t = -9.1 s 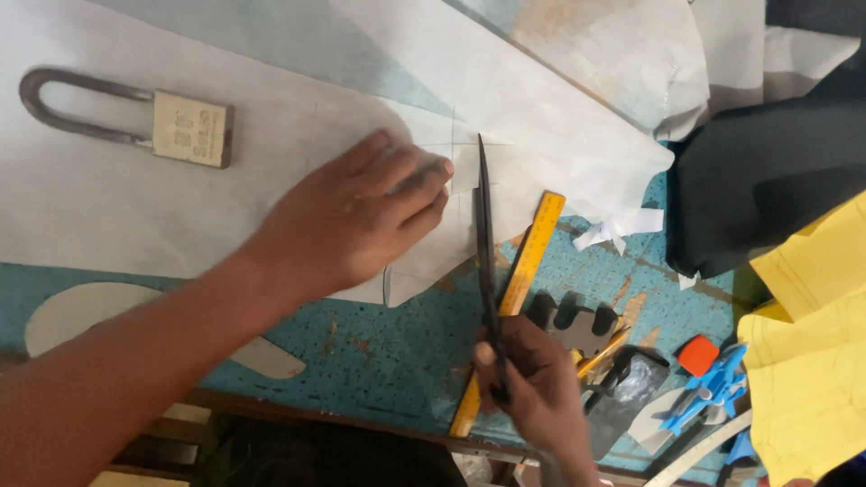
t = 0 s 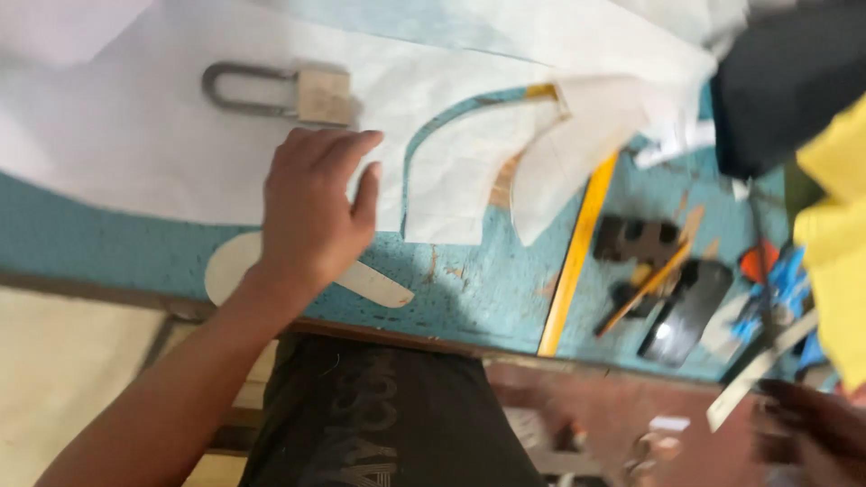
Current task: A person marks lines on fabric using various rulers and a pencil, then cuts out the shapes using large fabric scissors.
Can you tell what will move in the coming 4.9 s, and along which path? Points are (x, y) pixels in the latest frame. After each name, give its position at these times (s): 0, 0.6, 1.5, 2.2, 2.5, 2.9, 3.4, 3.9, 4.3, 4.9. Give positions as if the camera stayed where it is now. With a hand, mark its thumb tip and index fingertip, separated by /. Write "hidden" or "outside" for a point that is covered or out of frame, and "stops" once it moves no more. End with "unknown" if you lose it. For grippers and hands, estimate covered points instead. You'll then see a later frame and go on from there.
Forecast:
black-handled fabric scissors: (767, 318) (557, 252) stops
large white interfacing sheet: (216, 129) (216, 129) outside (249, 33) stops
curved white cut-out piece: (460, 162) (492, 165) (472, 278) (478, 219) (473, 205) (484, 210) (486, 224) (479, 222) stops
left hand: (379, 169)/(386, 141) (441, 178)/(439, 162) (451, 189)/(490, 111) (439, 169)/(447, 158) (451, 201)/(456, 178) (466, 216)/(470, 184) (467, 230)/(479, 194) (452, 209)/(470, 194) (458, 217)/(477, 193) (473, 252)/(483, 197)
right hand: (742, 400)/(730, 413) (501, 296)/(537, 290) (473, 311)/(469, 334) (469, 307)/(494, 302) (461, 296)/(491, 295) (477, 286)/(493, 290) (469, 288)/(498, 288) (475, 291)/(492, 282) (475, 286)/(474, 277) (463, 314)/(470, 299)

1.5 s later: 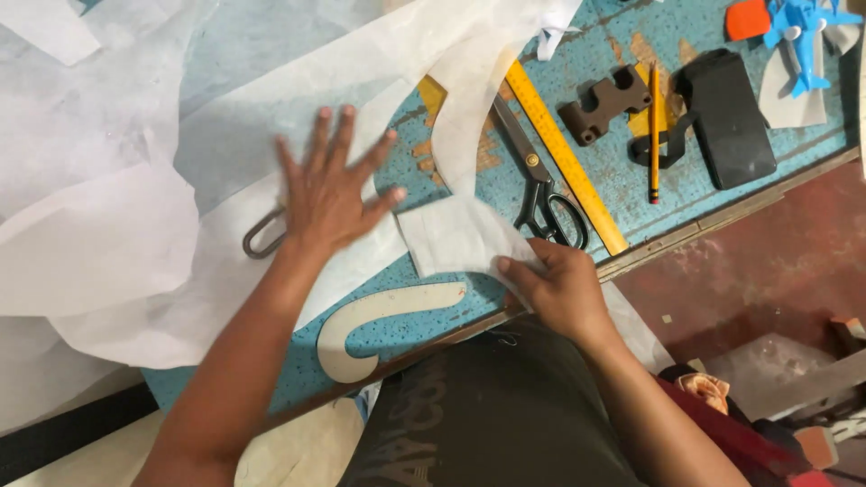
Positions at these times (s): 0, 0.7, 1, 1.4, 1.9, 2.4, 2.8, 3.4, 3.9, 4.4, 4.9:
black-handled fabric scissors: (534, 169) (534, 169) (534, 169) (534, 169) (534, 169) (534, 169) (534, 169) (534, 169) (534, 169) (542, 183) (548, 283)
large white interfacing sheet: (216, 176) (242, 208) stops
curved white cut-out piece: (474, 237) (443, 195) (444, 191) (448, 187) (457, 195) (454, 197) (454, 198) (457, 198) (459, 194) (446, 195) (443, 192)
left hand: (409, 192)/(396, 125) (392, 187)/(391, 176) (431, 201)/(417, 184) (442, 202)/(426, 180) (449, 209)/(438, 180) (426, 205)/(434, 185) (440, 207)/(440, 181) (476, 221)/(446, 180) (477, 223)/(449, 176) (475, 220)/(445, 182) (476, 219)/(440, 197)
right hand: (499, 261)/(513, 280) (497, 261)/(514, 242) (480, 257)/(506, 240) (491, 241)/(506, 235) (485, 248)/(509, 231) (497, 247)/(504, 230) (494, 244)/(487, 238) (500, 270)/(493, 254) (501, 269)/(496, 258) (562, 243)/(570, 218) (586, 339)/(584, 323)

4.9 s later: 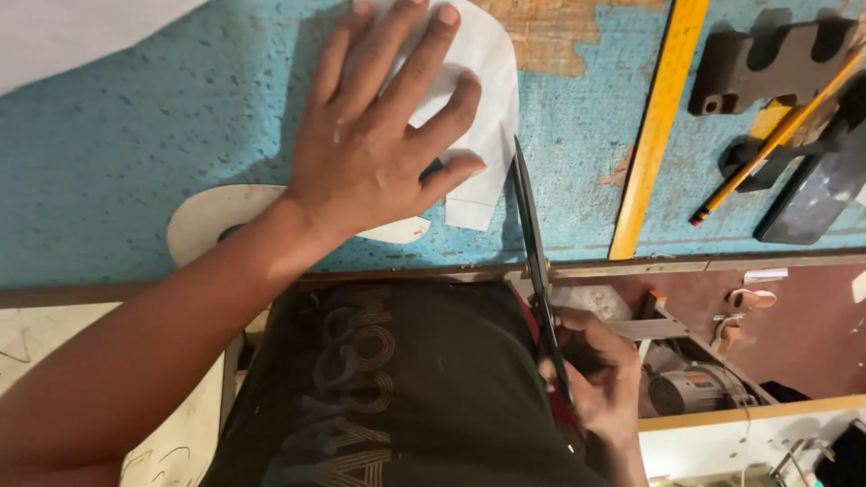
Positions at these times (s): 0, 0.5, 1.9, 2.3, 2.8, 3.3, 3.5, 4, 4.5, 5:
black-handled fabric scissors: (537, 271) (533, 222) (554, 200) (556, 220) (551, 191) (554, 182) (557, 180) (568, 181) (576, 164) (586, 156)
curved white cut-out piece: (476, 74) (477, 60) (472, 54) (477, 56) (481, 58) (478, 57) (480, 55) (479, 58) (465, 49) (460, 49)
left hand: (497, 142)/(468, 85) (494, 137)/(468, 82) (505, 147)/(481, 71) (501, 135)/(472, 74) (508, 146)/(477, 78) (509, 153)/(483, 75) (510, 153)/(482, 73) (510, 137)/(471, 78) (497, 122)/(470, 74) (497, 130)/(456, 77)
right hand: (542, 351)/(547, 327) (524, 309)/(538, 284) (556, 295)/(567, 260) (567, 315)/(570, 275) (563, 288)/(564, 248) (572, 281)/(571, 243) (573, 279)/(572, 243) (586, 276)/(586, 243) (593, 255)/(603, 218) (609, 252)/(622, 201)

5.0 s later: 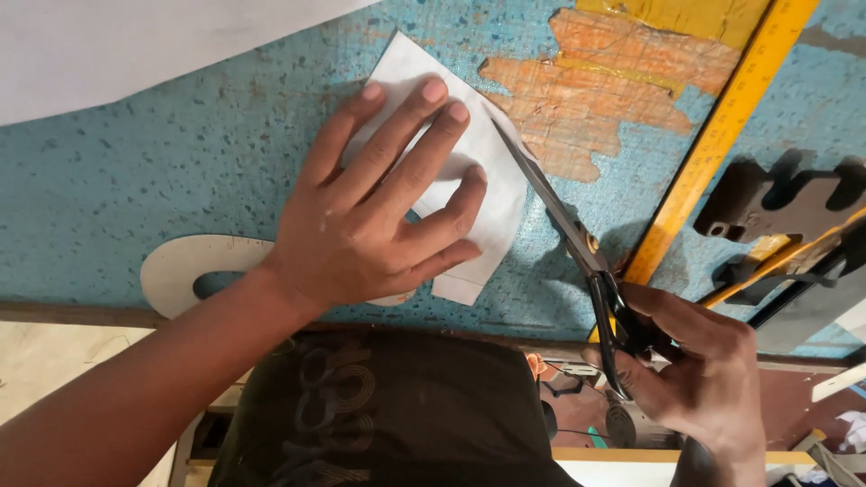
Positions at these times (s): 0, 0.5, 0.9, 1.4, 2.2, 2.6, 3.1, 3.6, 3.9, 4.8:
black-handled fabric scissors: (589, 250) (600, 242) (603, 235) (600, 230) (609, 223) (600, 248) (612, 217) stops
curved white cut-out piece: (480, 152) (481, 149) (483, 146) (483, 145) (482, 148) (479, 197) (479, 197) (479, 197) (479, 197) (377, 205)
thin white trimmed sliver: (511, 129) (511, 129) (511, 129) (511, 129) (511, 129) (511, 129) (532, 125) (549, 101) (303, 141) (20, 255)
left hand: (504, 243)/(471, 176) (506, 229)/(477, 173) (508, 228)/(484, 172) (505, 214)/(485, 171) (506, 231)/(479, 173) (486, 267)/(490, 193) (528, 114)/(547, 92) (515, 133)/(501, 117) (264, 182)/(259, 158) unknown
right hand: (593, 352)/(616, 300) (634, 339)/(640, 285) (648, 338)/(652, 280) (644, 334)/(652, 272) (608, 330)/(636, 281) (554, 310)/(587, 297) (528, 291)/(568, 281) (478, 252)/(536, 249) (492, 247)/(516, 235) (399, 225)/(411, 176)

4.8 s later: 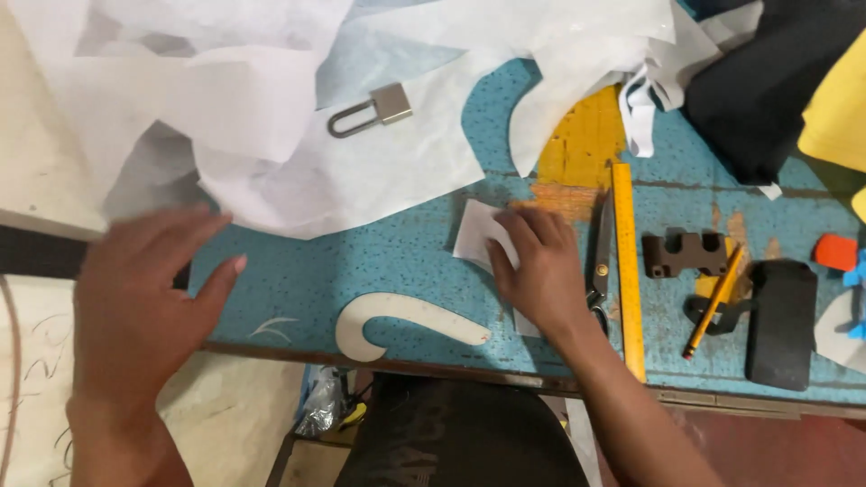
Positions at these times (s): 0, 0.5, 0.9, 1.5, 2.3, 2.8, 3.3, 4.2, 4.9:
long-shackle brass padlock: (375, 110) (361, 120) (357, 110) (316, 79) (381, 78) (521, 126) (517, 140) stops
large white interfacing sheet: (298, 115) (298, 96) (307, 66) (278, 55) (348, 23) (287, 32) (204, 43) stops
curved white cut-out piece: (480, 237) (518, 242) stops
yellow marked fabric piece: (839, 108) (839, 108) (839, 108) (839, 108) (839, 108) (839, 108) outside (294, 94) (170, 129)
left hand: (241, 258)/(228, 223) (276, 135)/(266, 48) (251, 98)/(236, 62) (178, 85)/(147, 57) (242, 97)/(248, 82) unknown
right hand: (490, 238)/(494, 215) (364, 118)/(368, 101) (384, 121)/(361, 98) (308, 65)/(337, 84) (380, 110)/(397, 58) (525, 142)/(550, 116) (821, 108)/(826, 97) (359, 160)/(361, 156) (197, 278)/(205, 277)

